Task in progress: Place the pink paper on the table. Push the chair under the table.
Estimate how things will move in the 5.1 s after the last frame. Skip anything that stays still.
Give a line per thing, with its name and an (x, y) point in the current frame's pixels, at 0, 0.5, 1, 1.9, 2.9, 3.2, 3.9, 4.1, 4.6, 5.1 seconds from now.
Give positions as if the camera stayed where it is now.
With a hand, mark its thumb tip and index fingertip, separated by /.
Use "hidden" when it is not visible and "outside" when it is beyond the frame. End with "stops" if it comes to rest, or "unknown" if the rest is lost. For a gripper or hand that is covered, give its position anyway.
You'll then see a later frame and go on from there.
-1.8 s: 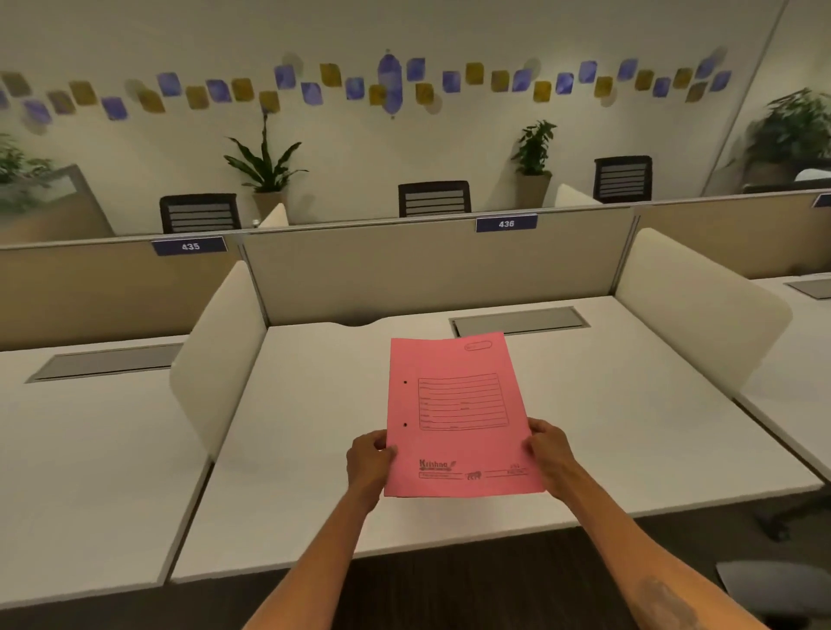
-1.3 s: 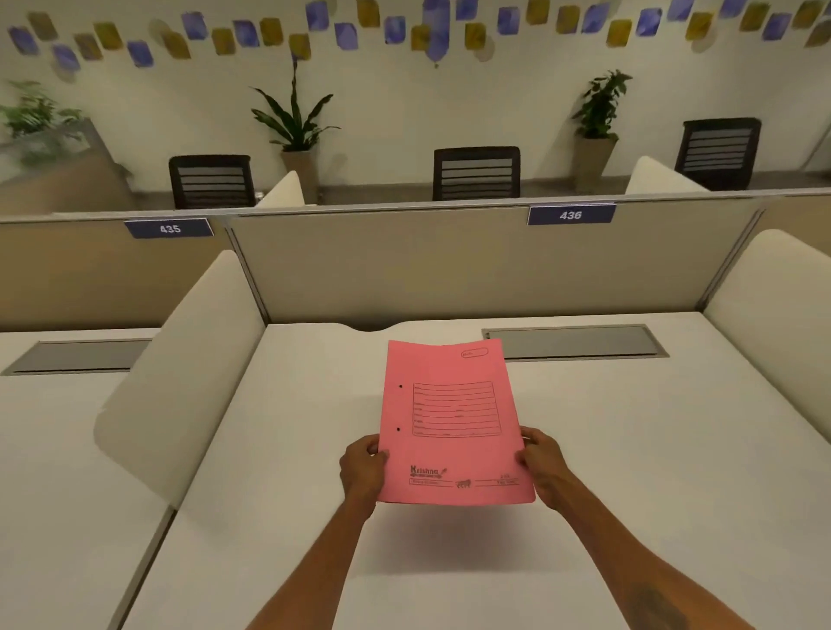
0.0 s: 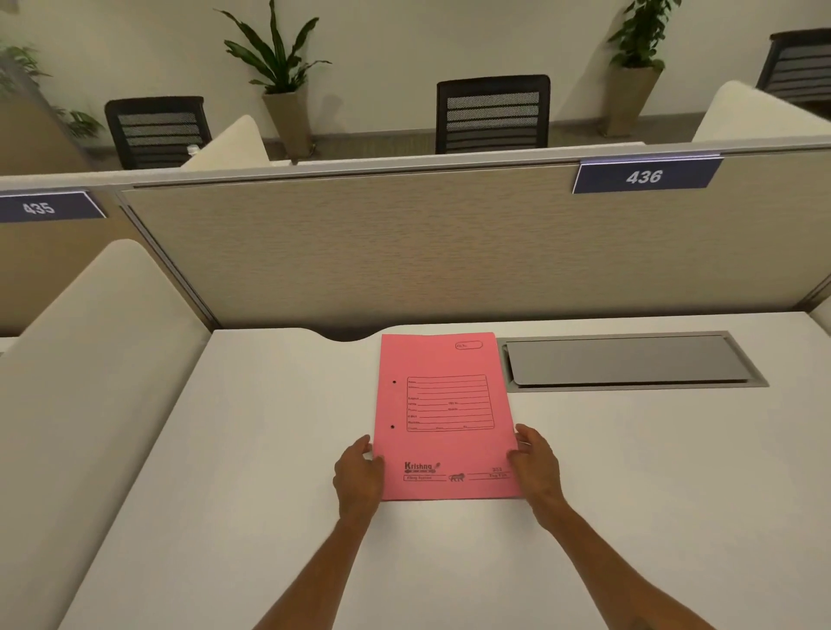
left hand: (375, 459)/(365, 439) (369, 501)/(363, 479) outside unknown
right hand: (519, 455)/(513, 430) (508, 504)/(507, 464) outside/(520, 609) unknown

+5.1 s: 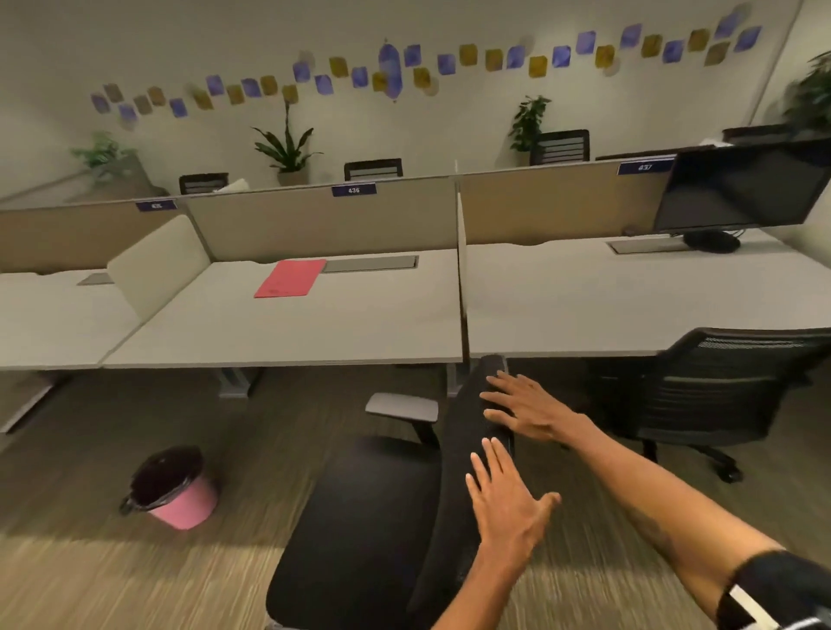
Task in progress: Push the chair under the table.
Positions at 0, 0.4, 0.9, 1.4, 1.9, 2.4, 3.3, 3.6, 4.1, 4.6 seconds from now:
black office chair: (409, 513) (409, 513) (384, 518) (326, 523) (249, 556) (212, 568) (196, 500) (202, 455) (202, 411) (193, 391)
left hand: (556, 489)/(491, 436) (517, 478)/(470, 441) (478, 471)/(445, 434) (381, 507)/(366, 459) (211, 575)/(208, 515) (101, 590)/(118, 551) (109, 490)/(131, 466) (126, 439)/(145, 420) (147, 382)/(151, 381) (152, 353)/(154, 360)
right hand: (488, 411)/(483, 391) (478, 415)/(472, 413) (450, 412)/(447, 418) (363, 451)/(374, 453) (247, 524)/(274, 494) (153, 569)/(216, 526) (143, 485)/(206, 465) (156, 436)/(209, 426) (168, 382)/(214, 381) (174, 358)/(216, 360)

